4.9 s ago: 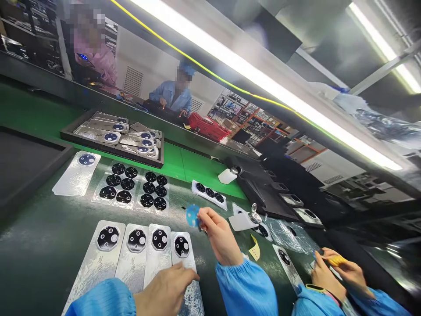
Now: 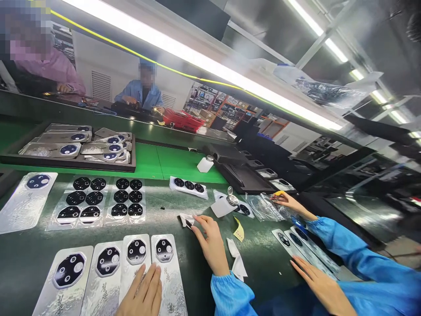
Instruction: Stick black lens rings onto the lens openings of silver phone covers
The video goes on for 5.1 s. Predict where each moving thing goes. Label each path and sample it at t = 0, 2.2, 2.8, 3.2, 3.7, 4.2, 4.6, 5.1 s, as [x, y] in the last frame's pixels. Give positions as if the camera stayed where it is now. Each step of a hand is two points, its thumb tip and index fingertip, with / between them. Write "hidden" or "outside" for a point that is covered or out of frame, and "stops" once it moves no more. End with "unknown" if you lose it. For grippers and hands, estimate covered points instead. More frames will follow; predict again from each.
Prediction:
small white wiping cloth: [187, 219] [177, 304] outside [247, 222] [238, 197] stops
left hand: outside/[162, 283] [169, 302]/[175, 290] [190, 314]/[173, 312] unknown
right hand: [195, 225]/[192, 217] [190, 309]/[181, 281] outside [246, 223]/[241, 226] [242, 196]/[243, 199] [240, 198]/[244, 199] stops

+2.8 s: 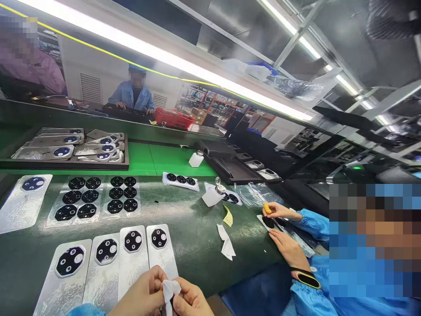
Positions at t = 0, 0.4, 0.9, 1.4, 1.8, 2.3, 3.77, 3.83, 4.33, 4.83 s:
small white wiping cloth: [170, 291] [229, 206] [224, 187] [223, 187] [224, 188] [225, 188] [224, 189] [224, 189] [221, 188] [163, 237]
right hand: [172, 298]/[159, 295] [228, 207]/[226, 211] [228, 185]/[229, 189] [226, 187]/[230, 189] [225, 189]/[231, 188] [227, 190]/[232, 188] [228, 189]/[233, 190] [229, 189]/[233, 190] [224, 190]/[222, 191] [171, 239]/[169, 243]

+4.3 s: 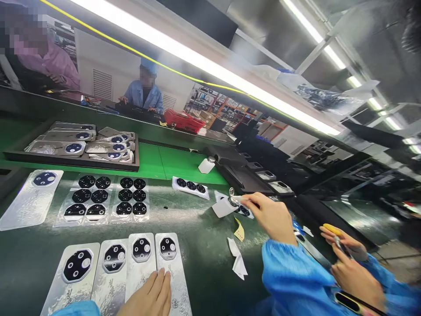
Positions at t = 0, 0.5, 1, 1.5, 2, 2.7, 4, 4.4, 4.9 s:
small white wiping cloth: [237, 199] [176, 250] [174, 253] [174, 253] [174, 255] [175, 248] [168, 249] [168, 249] [161, 251]
left hand: [173, 310]/[170, 286] [174, 308]/[169, 284] [175, 310]/[168, 287] [175, 311]/[169, 288] [175, 311]/[169, 288] [175, 315]/[170, 288] [176, 315]/[170, 288] outside/[169, 289] [174, 309]/[169, 288]
right hand: [240, 201]/[237, 203] [182, 251]/[179, 254] [183, 251]/[178, 255] [184, 254]/[177, 255] [184, 254]/[178, 255] [186, 247]/[178, 249] [175, 248]/[171, 247] [175, 248]/[172, 249] [170, 250]/[162, 252]

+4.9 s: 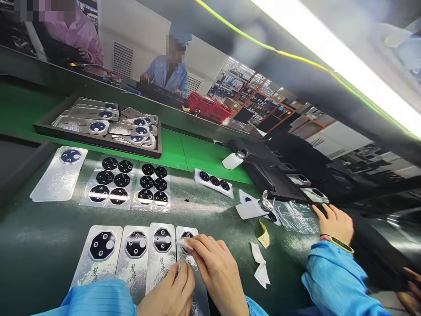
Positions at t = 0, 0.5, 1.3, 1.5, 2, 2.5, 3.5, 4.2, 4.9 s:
small white wiping cloth: [185, 244] [167, 248] [167, 250] [166, 249] [168, 250] [167, 248] [162, 240] stops
left hand: [194, 302]/[189, 279] [168, 301]/[168, 278] [168, 301]/[167, 280] [168, 301]/[167, 282] [168, 301]/[167, 281] [168, 302]/[166, 281] [166, 299]/[169, 280] [169, 301]/[169, 281] [169, 298]/[170, 276]
right hand: [195, 246]/[185, 246] [178, 248]/[168, 242] [178, 251]/[168, 244] [178, 250]/[168, 244] [179, 250]/[169, 243] [177, 250]/[169, 244] [170, 240]/[164, 238] [173, 240]/[164, 237] [175, 240]/[166, 239]

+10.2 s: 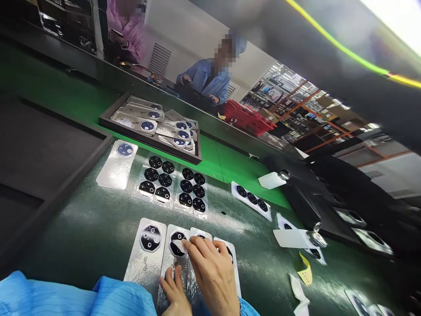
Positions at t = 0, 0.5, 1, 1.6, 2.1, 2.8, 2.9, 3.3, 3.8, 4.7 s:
small white wiping cloth: [180, 245] [181, 243] [181, 246] [189, 243] [164, 250] [153, 249] [153, 247] [154, 247] [152, 247] [152, 239]
right hand: [197, 246]/[183, 244] [196, 245]/[183, 244] [194, 245]/[184, 246] [200, 245]/[192, 246] [178, 249]/[170, 255] [165, 251]/[156, 246] [165, 251]/[156, 245] [167, 251]/[157, 246] [167, 249]/[157, 246] [161, 238]/[156, 243]

